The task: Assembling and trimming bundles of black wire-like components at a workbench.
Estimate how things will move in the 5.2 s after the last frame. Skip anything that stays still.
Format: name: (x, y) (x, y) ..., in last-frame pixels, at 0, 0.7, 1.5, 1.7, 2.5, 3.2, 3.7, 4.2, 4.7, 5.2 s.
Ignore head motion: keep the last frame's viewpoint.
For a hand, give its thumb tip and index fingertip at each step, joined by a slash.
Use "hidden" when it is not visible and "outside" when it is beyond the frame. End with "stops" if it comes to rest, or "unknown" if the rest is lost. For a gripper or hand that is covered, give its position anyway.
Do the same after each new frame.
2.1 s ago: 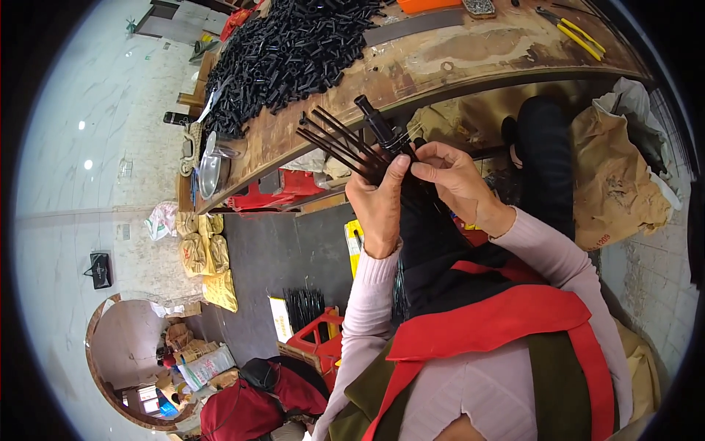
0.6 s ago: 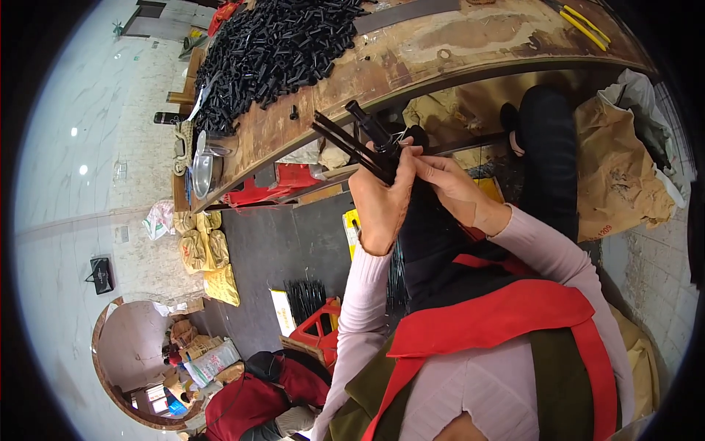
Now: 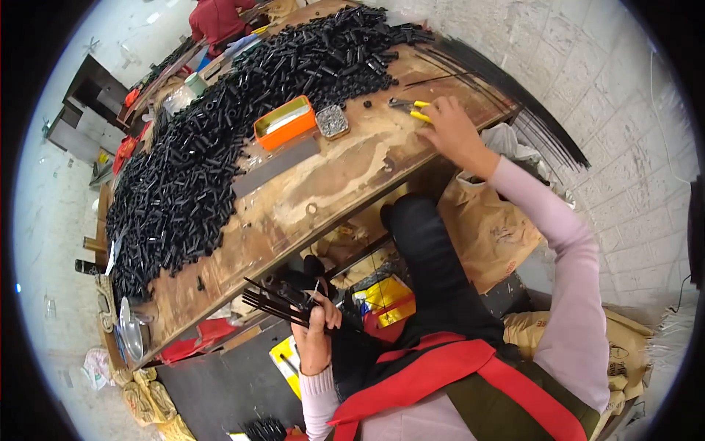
bundle of black umbrella ribs with plastic runner: (300, 305) (324, 300) (326, 320) (331, 328) (324, 320) (319, 317) (324, 323) (329, 334) (336, 318) (317, 320)
yellow-handled end-cutting pliers: (416, 109) (386, 294) (355, 345) (367, 359) (355, 356) (349, 334) (351, 343) (363, 359) (371, 340) (340, 327)
left hand: (319, 306)/(319, 295) (346, 298)/(347, 282) (347, 321)/(352, 296) (352, 330)/(355, 299) (343, 322)/(351, 293) (336, 320)/(347, 297) (338, 322)/(350, 327) (345, 337)/(353, 331) (356, 317)/(362, 314) (330, 315)/(329, 303)
right hand: (422, 133)/(425, 121) (403, 275)/(395, 275) (384, 317)/(365, 300) (407, 361)/(391, 336) (408, 318)/(391, 302) (393, 311)/(372, 287) (386, 323)/(404, 315) (385, 340)/(419, 346) (389, 321)/(410, 307) (389, 283)/(348, 272)

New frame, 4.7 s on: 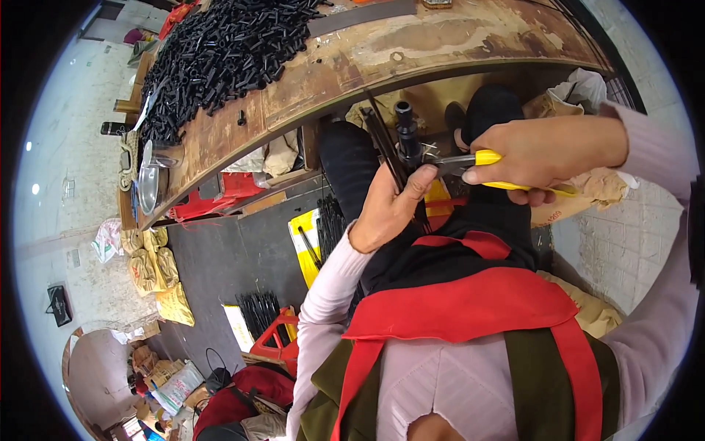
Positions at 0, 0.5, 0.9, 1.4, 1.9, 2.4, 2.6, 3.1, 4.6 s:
bundle of black umbrella ribs with plastic runner: (405, 165) (382, 162) (383, 165) (386, 167) (381, 156) (383, 156) (387, 165) (385, 168) (389, 126)
yellow-handled end-cutting pliers: (480, 168) (454, 144) (453, 145) (455, 143) (450, 131) (452, 144) (467, 184) (463, 182) (430, 0)
left hand: (431, 169)/(434, 171) (402, 157)/(401, 148) (406, 160)/(404, 157) (410, 167)/(408, 162) (405, 150)/(400, 144) (408, 153)/(409, 130) (416, 173)/(420, 145) (414, 173)/(421, 151) (403, 117)/(411, 116)
right hand: (470, 183)/(487, 183) (473, 148)/(436, 118) (468, 142)/(436, 109) (469, 166)/(453, 125) (471, 151)/(457, 116) (477, 160)/(458, 124) (480, 211)/(461, 189) (483, 213)/(465, 196) (446, 0)/outside

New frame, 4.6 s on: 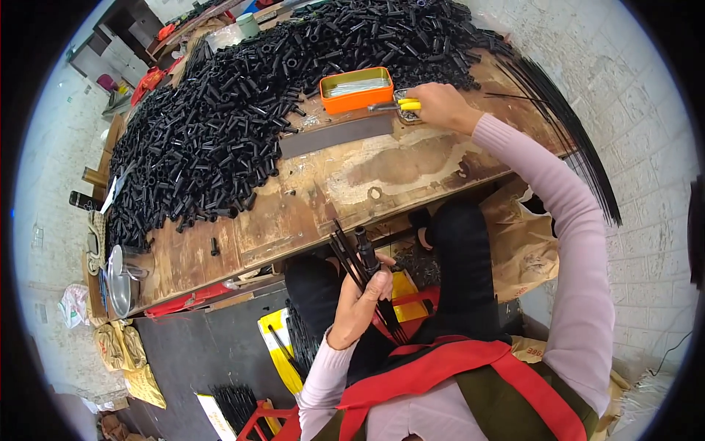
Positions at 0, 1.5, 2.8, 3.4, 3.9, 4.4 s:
bundle of black umbrella ribs with plastic runner: (370, 278) (395, 344) (377, 345) (375, 347) (348, 301) (319, 309)
yellow-handled end-cutting pliers: (403, 106) (464, 325) (439, 339) (443, 345) (415, 251) (443, 172)
left hand: (385, 271)/(390, 263) (388, 350)/(413, 306) (363, 348)/(397, 323) (361, 354)/(398, 321) (308, 277)/(345, 268) (175, 334)/(192, 302)
right hand: (420, 106)/(412, 101) (423, 332)/(422, 324) (440, 342)/(424, 325) (447, 349)/(440, 344) (421, 263)/(422, 241) (436, 342)/(414, 329)

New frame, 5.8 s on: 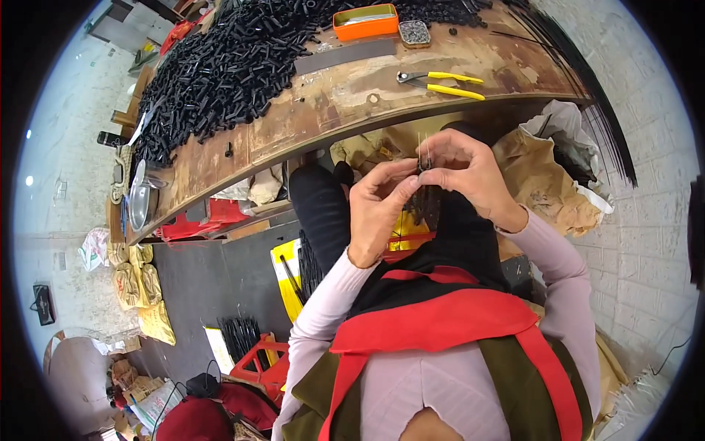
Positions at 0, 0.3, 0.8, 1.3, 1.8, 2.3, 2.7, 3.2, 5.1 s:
bundle of black umbrella ribs with plastic runner: (425, 196) (410, 208) (399, 218) (399, 196) (394, 180) (413, 187) (409, 214) (415, 223) (365, 198)
small round black plastic cap: (453, 31) (453, 31) (453, 31) (453, 31) (443, 32) (417, 130) (426, 158) (426, 165) (323, 139)
left hand: (415, 180)/(415, 161) (414, 193)/(404, 183) (398, 198)/(399, 192) (398, 187)/(398, 179) (396, 168)/(392, 162) (423, 173)/(428, 144) (426, 186)/(428, 166) (431, 187)/(430, 177) (347, 155)/(328, 126)
right hand: (427, 180)/(425, 157) (418, 193)/(431, 177) (415, 210)/(428, 187) (425, 162)/(424, 149) (450, 40)/(450, 35) (434, 132)/(425, 127) (440, 152)/(434, 148) (448, 176)/(443, 158) (366, 191)/(367, 187)

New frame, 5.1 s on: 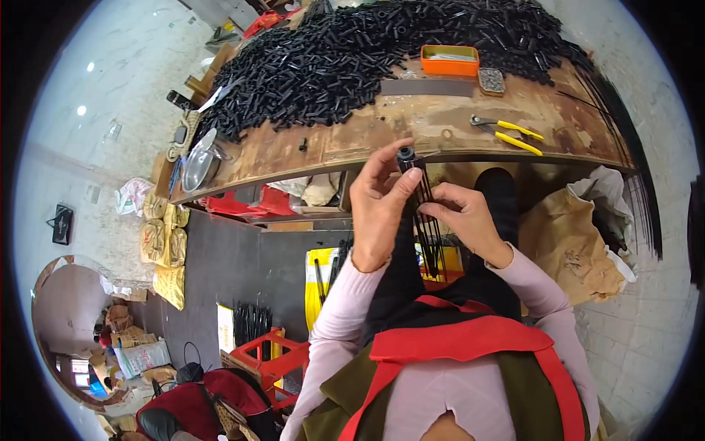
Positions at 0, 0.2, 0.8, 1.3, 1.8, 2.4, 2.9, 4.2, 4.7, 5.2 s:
bundle of black umbrella ribs with plastic runner: (424, 215) (410, 220) (403, 214) (414, 194) (415, 202) (416, 253) (419, 252) (417, 244) (428, 251) (412, 198)
yellow-handled end-cutting pliers: (506, 131) (506, 131) (506, 131) (495, 127) (487, 172) (477, 227) (470, 232) (464, 233) (469, 241) (484, 80)
small round black plastic cap: (405, 154) (378, 160) (360, 152) (403, 117) (398, 135) (398, 226) (405, 219) (405, 203) (411, 204) (395, 120)
left hand: (420, 173)/(408, 145) (403, 171)/(393, 151) (387, 165)/(386, 154) (408, 159)/(410, 162) (432, 179)/(432, 163) (435, 233)/(444, 203) (432, 234)/(445, 205) (427, 223)/(431, 213) (416, 235)/(426, 213) (398, 172)/(420, 175)
right hand: (424, 210)/(425, 208) (407, 208)/(408, 205) (405, 209)/(407, 207) (504, 150)/(509, 133) (482, 175)/(475, 173) (482, 228)/(463, 196) (485, 256)/(481, 221) (464, 239)/(463, 245) (467, 256)/(473, 254) (500, 86)/(496, 80)

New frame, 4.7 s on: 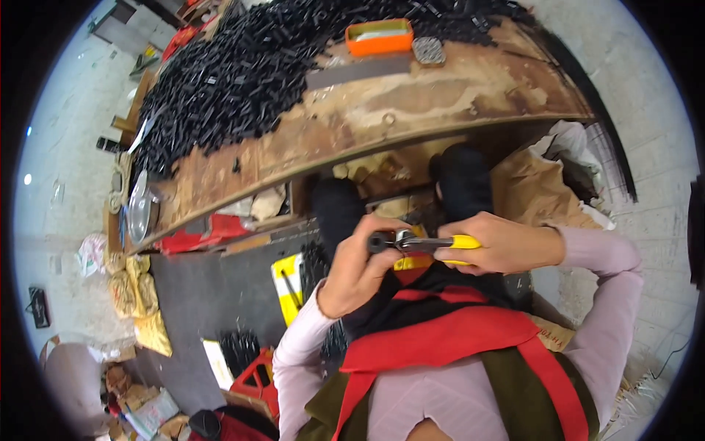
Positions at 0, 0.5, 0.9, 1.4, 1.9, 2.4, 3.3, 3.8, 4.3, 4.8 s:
bundle of black umbrella ribs with plastic runner: (401, 260) (371, 205) (371, 209) (373, 246) (398, 251) (415, 250) (388, 239) (386, 242) (381, 256) (388, 255)
yellow-handled end-cutting pliers: (446, 244) (421, 46) (428, 37) (452, 42) (468, 212) (522, 220) (449, 214) (431, 246) (432, 265) (439, 264)
small round black plastic cap: (378, 241) (345, 178) (359, 178) (367, 208) (398, 199) (420, 200) (381, 189) (388, 189) (385, 206) (384, 204)
left hand: (384, 246)/(389, 219) (349, 180)/(373, 174) (365, 180)/(385, 176) (368, 216)/(385, 179) (391, 205)/(415, 175) (415, 205)/(439, 182) (374, 196)/(401, 163) (377, 195)/(405, 199) (375, 210)/(406, 212) (381, 212)/(400, 208)
right hand: (445, 258)/(451, 252) (443, 55)/(438, 50) (437, 50)/(439, 46) (436, 54)/(439, 59) (435, 193)/(435, 189) (446, 208)/(454, 188) (444, 198)/(443, 198) (451, 222)/(434, 205) (455, 235)/(447, 237) (451, 230)/(443, 215)

